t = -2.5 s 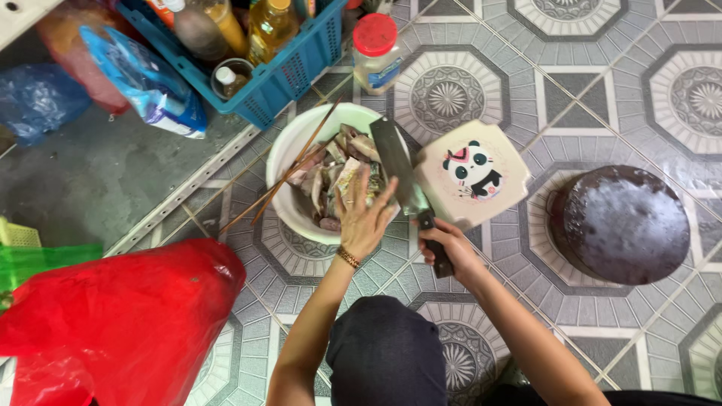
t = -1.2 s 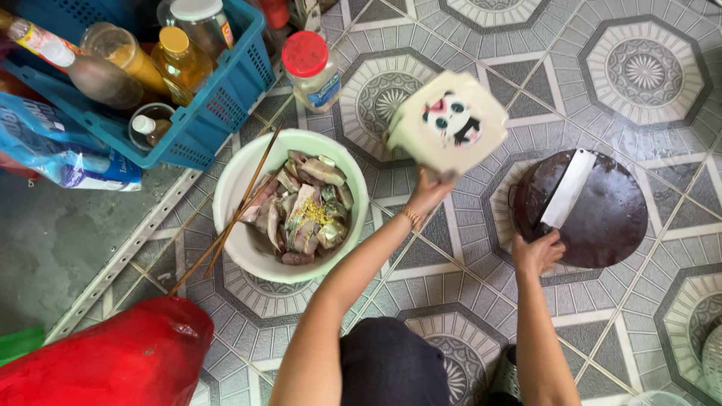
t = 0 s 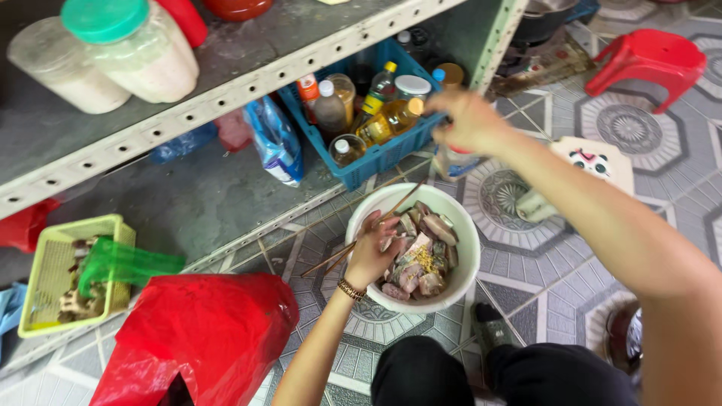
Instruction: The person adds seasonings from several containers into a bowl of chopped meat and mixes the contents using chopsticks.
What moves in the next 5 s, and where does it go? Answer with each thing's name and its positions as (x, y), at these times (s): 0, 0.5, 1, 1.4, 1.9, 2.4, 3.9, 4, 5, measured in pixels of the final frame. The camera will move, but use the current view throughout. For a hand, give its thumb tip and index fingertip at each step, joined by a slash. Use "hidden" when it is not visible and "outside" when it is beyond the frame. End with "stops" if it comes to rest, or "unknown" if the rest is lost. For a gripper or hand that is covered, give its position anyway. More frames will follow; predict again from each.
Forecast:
clear red-lidded jar of beige powder: hidden outside outside outside (469, 184) (451, 185) (459, 169) (467, 168) (458, 177)
left hand: (401, 241)/(396, 218) (379, 214)/(374, 199) (367, 205)/(364, 196) (362, 207)/(358, 197) (467, 213)/(441, 163) (461, 192)/(439, 153) (460, 181)/(433, 140) (463, 186)/(438, 144) (436, 156)/(418, 137)
right hand: (438, 135)/(428, 109) outside outside outside (493, 211)/(480, 148) (468, 211)/(465, 147) (508, 178)/(514, 97) (527, 170)/(503, 115) (491, 208)/(502, 139)

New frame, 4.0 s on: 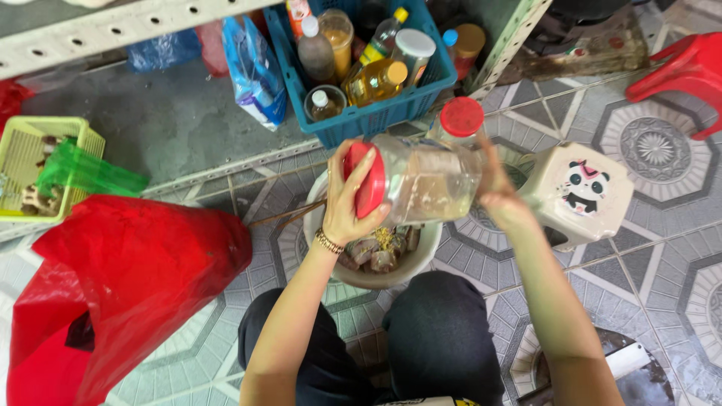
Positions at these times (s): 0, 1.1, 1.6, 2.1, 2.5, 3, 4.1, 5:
clear red-lidded jar of beige powder: (420, 180) (412, 190) (385, 90) outside outside stops
clear jar with blue Cool Air label: (453, 132) (453, 132) (453, 132) (453, 132) (462, 141) (515, 185) (442, 213) (428, 208)
red screw lid: (461, 116) (461, 116) (461, 116) (461, 116) (471, 132) (486, 167) (338, 202) (305, 212)
left hand: (390, 207)/(372, 154) (362, 168)/(357, 138) unknown
right hand: (468, 209)/(472, 134) (428, 233)/(459, 163) (468, 159)/(474, 135) (468, 179)/(476, 170) (465, 215)/(469, 207) (551, 211)/(509, 183) (484, 221)/(478, 168) (467, 217)/(465, 172)

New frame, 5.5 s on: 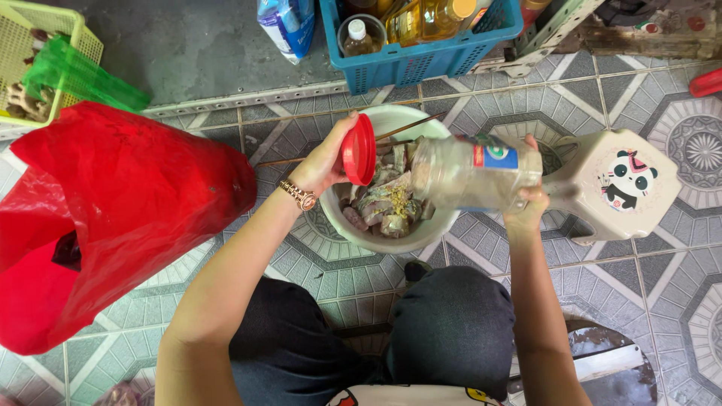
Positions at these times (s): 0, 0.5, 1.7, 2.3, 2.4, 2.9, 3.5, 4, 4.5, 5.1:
clear jar with blue Cool Air label: (474, 174) (508, 171) (518, 162) outside outside outside outside stops
red screw lid: (359, 149) (376, 151) (501, 141) outside outside outside outside stops
macadamia jar with white label: hidden hidden hidden outside outside outside outside (511, 144) (474, 152) (476, 171)
orange-rimmed screw lid: hidden hidden hidden hidden hidden outside outside (452, 125) (433, 156) (383, 134)
left hand: (351, 117)/(369, 131) (370, 121)/(377, 128) (471, 204)/(495, 114) outside outside outside (519, 73)/outside (470, 130)/(456, 90) (433, 196)/(421, 119) (384, 122)/(383, 124)
right hand: (520, 193)/(526, 141) (555, 192)/(545, 150) (531, 164)/(491, 139) outside outside outside (518, 82)/outside (467, 173)/(488, 112) (451, 186)/(465, 134) (468, 197)/(482, 157)

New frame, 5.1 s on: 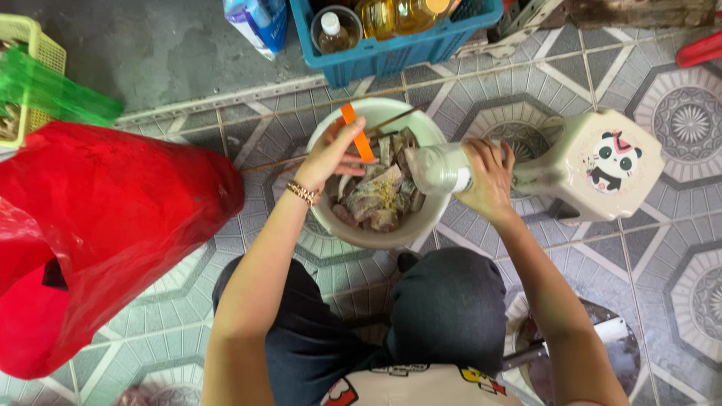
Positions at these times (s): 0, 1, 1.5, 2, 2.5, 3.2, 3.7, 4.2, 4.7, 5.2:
macadamia jar with white label: (453, 167) (470, 170) (471, 158) (446, 155) (440, 158) (451, 159) (470, 187) (490, 122) outside outside
orange-rimmed screw lid: (358, 132) (362, 134) (393, 138) (402, 145) (400, 147) (413, 141) (430, 179) (423, 119) outside outside
left hand: (356, 122)/(358, 121) (368, 132)/(351, 112) (410, 163)/(380, 102) (432, 177)/(404, 114) (426, 164)/(399, 102) (407, 209)/(417, 92) (407, 208)/(465, 194) (462, 129)/(434, 62) (425, 95)/(503, 91) (423, 123)/(432, 49)
right hand: (450, 189)/(462, 148) (462, 183)/(492, 144) (452, 185)/(494, 144) (428, 175)/(456, 127) (421, 175)/(452, 127) (448, 205)/(445, 136) (474, 212)/(447, 140) (479, 151)/(493, 82) (533, 47)/outside outside

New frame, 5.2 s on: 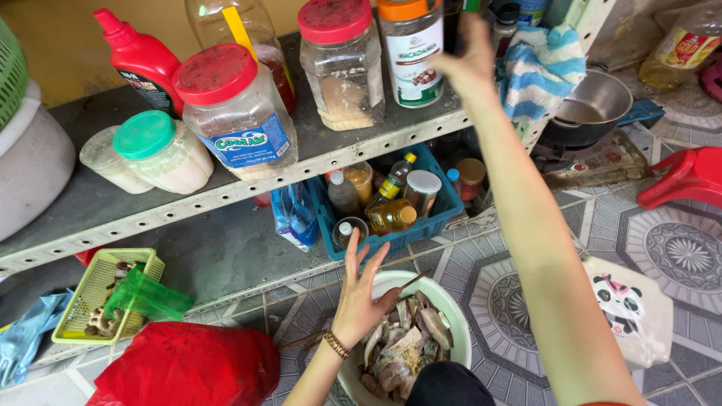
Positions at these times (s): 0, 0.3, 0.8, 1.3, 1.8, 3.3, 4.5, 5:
orange-rimmed screw lid: (407, 7) (423, 10) hidden hidden hidden hidden hidden hidden
small glass pepper shaker with black cap: (503, 32) (495, 24) (483, 153) (401, 361) (400, 361) (403, 322) (393, 373) hidden
left hand: (398, 294)/(388, 246) (392, 294)/(384, 262) (380, 296)/(378, 273) (390, 367)/(392, 342) (357, 341)/(362, 354) (361, 346)/(364, 347) (383, 370)/(380, 347) (377, 371)/(375, 345)
right hand: (432, 67)/(466, 16) (481, 39)/(524, 12) (475, 167)/(488, 146) (409, 370)/(408, 343) (409, 362)/(401, 343) (407, 326)/(405, 305) (395, 379)/(390, 350) unknown

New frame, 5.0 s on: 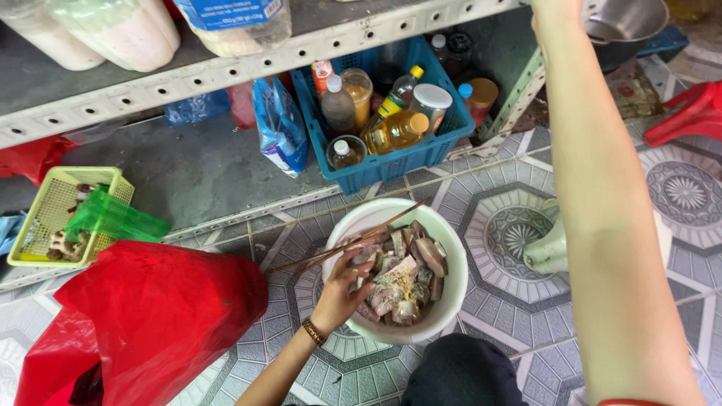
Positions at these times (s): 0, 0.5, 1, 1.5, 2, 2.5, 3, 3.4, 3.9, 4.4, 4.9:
pair of long wooden chopsticks: (347, 245) (347, 245) (347, 239) (521, 297) (508, 326) (519, 279) (489, 293) (496, 346) (454, 365) (490, 290) (474, 277)
left hand: (372, 288)/(370, 264) (315, 286)/(303, 254) (316, 283)/(314, 278) (317, 285)/(301, 262) (351, 310)/(346, 305) (342, 287)/(326, 278) (342, 284)/(331, 274) stops

